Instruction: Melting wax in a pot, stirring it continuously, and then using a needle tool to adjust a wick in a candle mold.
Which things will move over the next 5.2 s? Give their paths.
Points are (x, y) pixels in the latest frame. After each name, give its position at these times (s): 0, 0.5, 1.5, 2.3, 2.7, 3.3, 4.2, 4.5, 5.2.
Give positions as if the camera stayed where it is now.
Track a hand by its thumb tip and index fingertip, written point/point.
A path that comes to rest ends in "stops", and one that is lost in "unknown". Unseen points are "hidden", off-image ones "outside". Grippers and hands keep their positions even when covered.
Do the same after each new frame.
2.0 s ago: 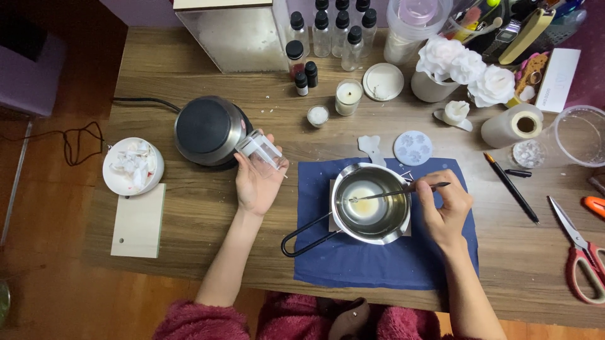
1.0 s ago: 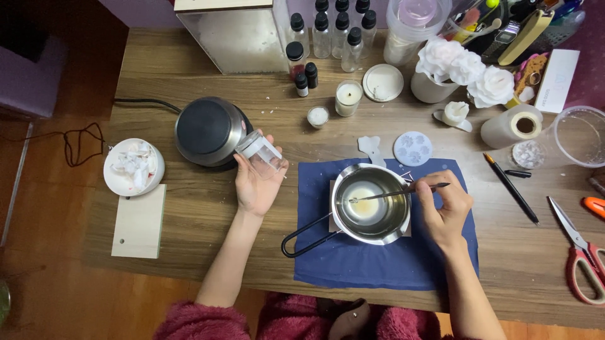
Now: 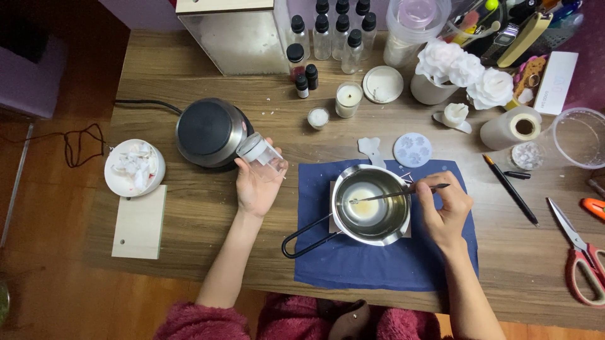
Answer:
left hand: (234, 156)/(256, 139) (237, 158)/(255, 139) (241, 160)/(259, 138) (241, 155)/(265, 135) (244, 147)/(269, 130) stops

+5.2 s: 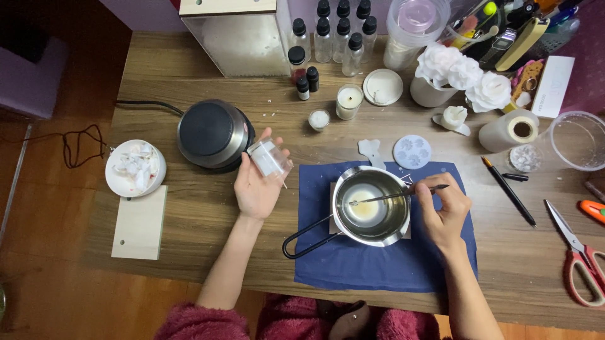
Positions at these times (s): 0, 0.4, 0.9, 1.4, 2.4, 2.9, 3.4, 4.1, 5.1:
clear glass candle jar with white wax and long wick: (269, 159) (266, 156) (261, 154) (259, 154) (253, 160) (253, 163) (265, 166) (259, 154) (262, 151)
left hand: (243, 151)/(266, 130) (246, 153)/(261, 129) (242, 156)/(257, 128) (239, 155)/(255, 129) (231, 162)/(255, 131) (232, 171)/(252, 133) (240, 159)/(274, 140) (231, 157)/(258, 137) (241, 155)/(253, 129)

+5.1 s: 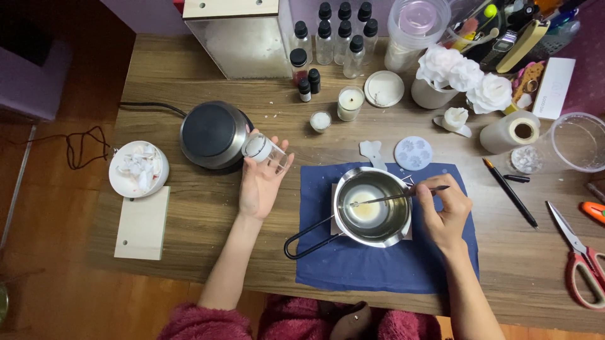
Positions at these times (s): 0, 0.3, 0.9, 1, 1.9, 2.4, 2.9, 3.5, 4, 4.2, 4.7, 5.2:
clear glass candle jar with white wax and long wick: (264, 152) (265, 153) (262, 153) (262, 153) (263, 152) (264, 152) (264, 152) (261, 163) stops
left hand: (243, 157)/(255, 131) (242, 157)/(254, 130) (235, 154)/(257, 136) (235, 154)/(256, 136) (236, 153)/(256, 135) (237, 150)/(258, 138) stops

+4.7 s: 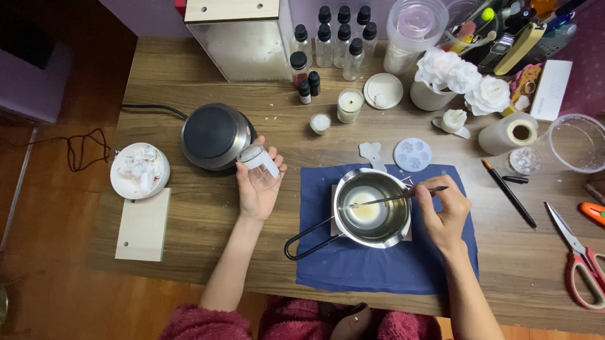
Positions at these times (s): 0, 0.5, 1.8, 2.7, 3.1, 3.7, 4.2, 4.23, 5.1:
left hand: (234, 162)/(261, 138) (234, 161)/(262, 138) (239, 156)/(274, 146) (250, 165)/(265, 148) (225, 158)/(262, 151) (231, 156)/(262, 132) (246, 160)/(260, 142) stops

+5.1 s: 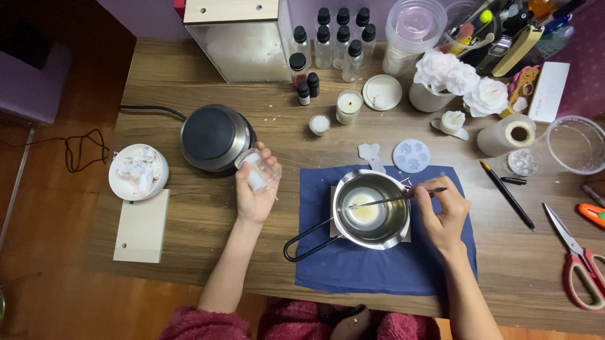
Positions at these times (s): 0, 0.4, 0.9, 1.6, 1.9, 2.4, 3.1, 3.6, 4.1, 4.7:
clear glass candle jar with white wax and long wick: (256, 171) (260, 173) (255, 168) (258, 164) (265, 168) (271, 166) (278, 167) (282, 196) (286, 189) (303, 169)
left hand: (246, 162)/(259, 144) (240, 163)/(261, 147) (225, 158)/(258, 135) (239, 157)/(260, 137) (237, 162)/(260, 140) (247, 170)/(260, 144) (266, 187)/(271, 155) (268, 211)/(268, 174) (277, 217)/(274, 179) (311, 191)/(289, 155)
right hand: (419, 182)/(412, 193) (420, 183)/(412, 194) (421, 183)/(414, 193) (421, 183)/(413, 193) (421, 183)/(413, 192) (420, 183)/(412, 194) (426, 183)/(417, 193) (430, 182)/(419, 195) (433, 183)/(422, 194) (421, 185)/(413, 198)

